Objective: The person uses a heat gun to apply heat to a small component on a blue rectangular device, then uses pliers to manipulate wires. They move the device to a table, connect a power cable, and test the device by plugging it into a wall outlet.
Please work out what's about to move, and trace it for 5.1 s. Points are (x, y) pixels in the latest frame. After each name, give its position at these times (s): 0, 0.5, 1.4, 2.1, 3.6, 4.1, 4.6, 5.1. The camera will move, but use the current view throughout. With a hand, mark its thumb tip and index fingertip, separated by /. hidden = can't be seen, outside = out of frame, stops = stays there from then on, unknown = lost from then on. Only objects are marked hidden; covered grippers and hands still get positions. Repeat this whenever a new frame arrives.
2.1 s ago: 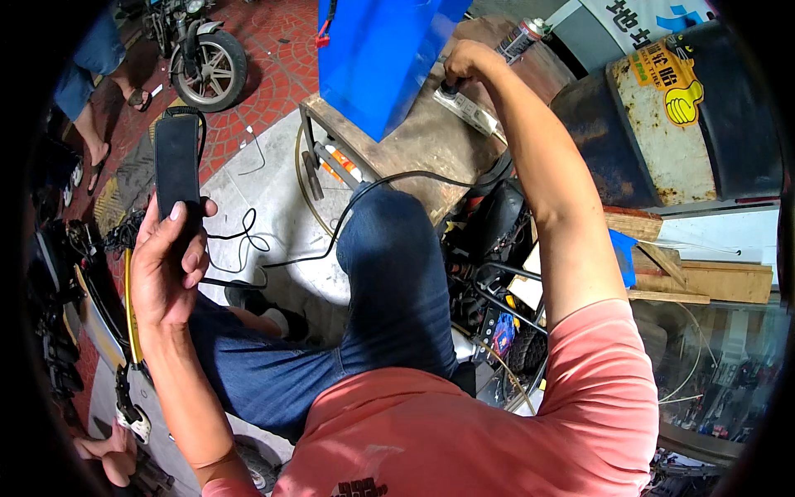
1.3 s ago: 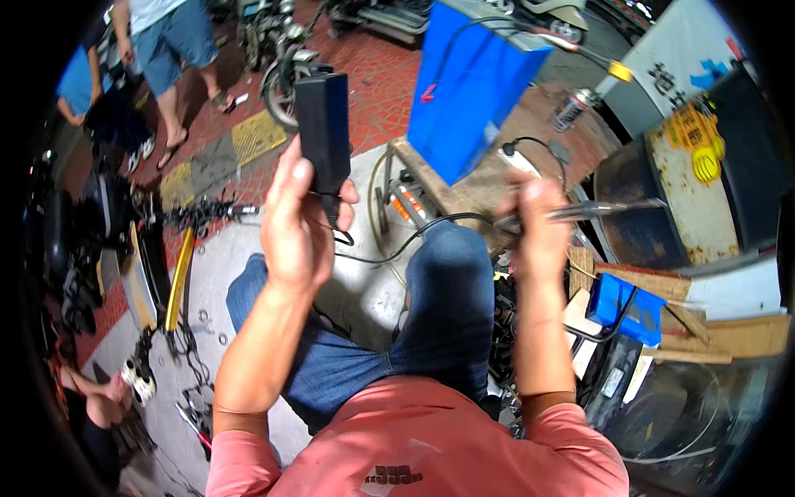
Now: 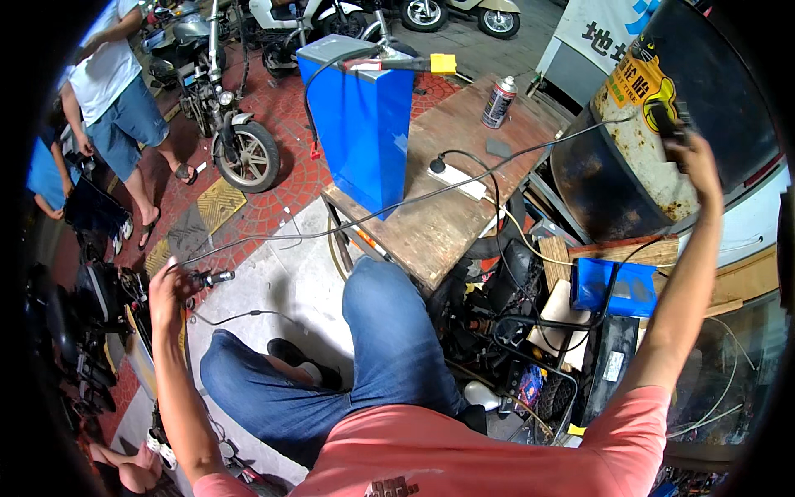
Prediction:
black power adapter with cable: (665, 123) (484, 153) stops
soldering iron: (686, 139) (509, 140) (543, 212) (501, 265) (500, 208) (486, 105) (452, 141) (435, 150)
left hand: (171, 265)/(177, 274) (143, 355)/(141, 346) (221, 321)/(233, 302) (196, 260)/(218, 230) (424, 278)/(431, 286) (196, 255)/(212, 253) (159, 284)/(171, 281) (179, 267)/(194, 262)
right hand: (669, 143)/(668, 136) (494, 144)/(500, 143) (481, 227)/(478, 224) (483, 290)/(484, 296) (472, 211)/(444, 223) (482, 118)/(492, 115) (452, 150)/(461, 140) (468, 134)/(465, 139)

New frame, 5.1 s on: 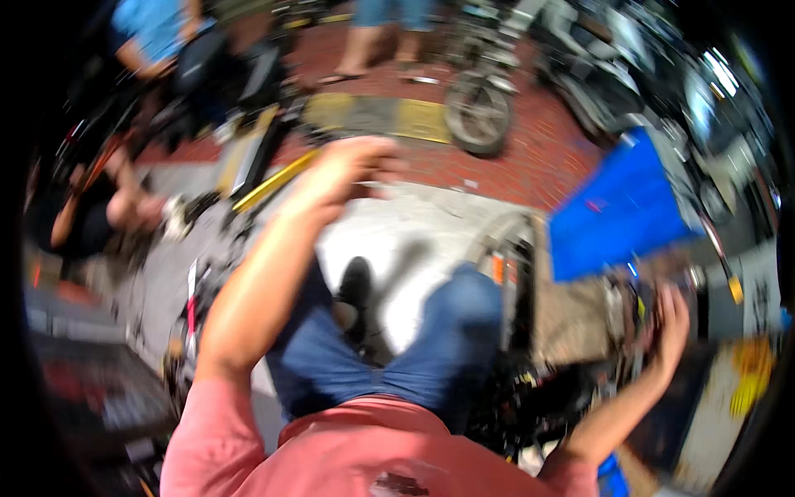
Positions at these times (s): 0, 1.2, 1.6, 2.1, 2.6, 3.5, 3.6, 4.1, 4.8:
left hand: (390, 144)/(402, 153) (419, 260)/(411, 242) (417, 265)/(413, 246) (419, 266)/(416, 246) (418, 268)/(411, 250) (420, 267)/(427, 245) (416, 269)/(428, 246) (447, 272)/(435, 262) (410, 259)/(431, 240)
right hand: (664, 293)/(655, 291) (402, 189)/(406, 195) (394, 197)/(401, 201) (393, 199)/(402, 202) (394, 199)/(402, 202) (393, 202)/(427, 178) (389, 204)/(417, 181) (418, 202)/(429, 186) (383, 198)/(412, 186)

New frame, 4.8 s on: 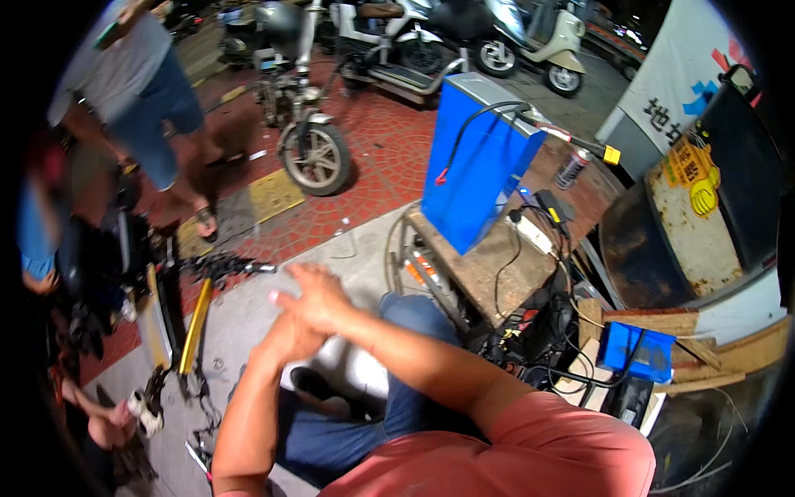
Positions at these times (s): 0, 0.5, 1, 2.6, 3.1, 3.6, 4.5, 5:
left hand: (330, 324)/(335, 297) (333, 316)/(342, 291) (213, 299)/(220, 295) unknown
right hand: (273, 293)/(290, 265) (283, 268)/(293, 258) (408, 312)/(427, 316) unknown

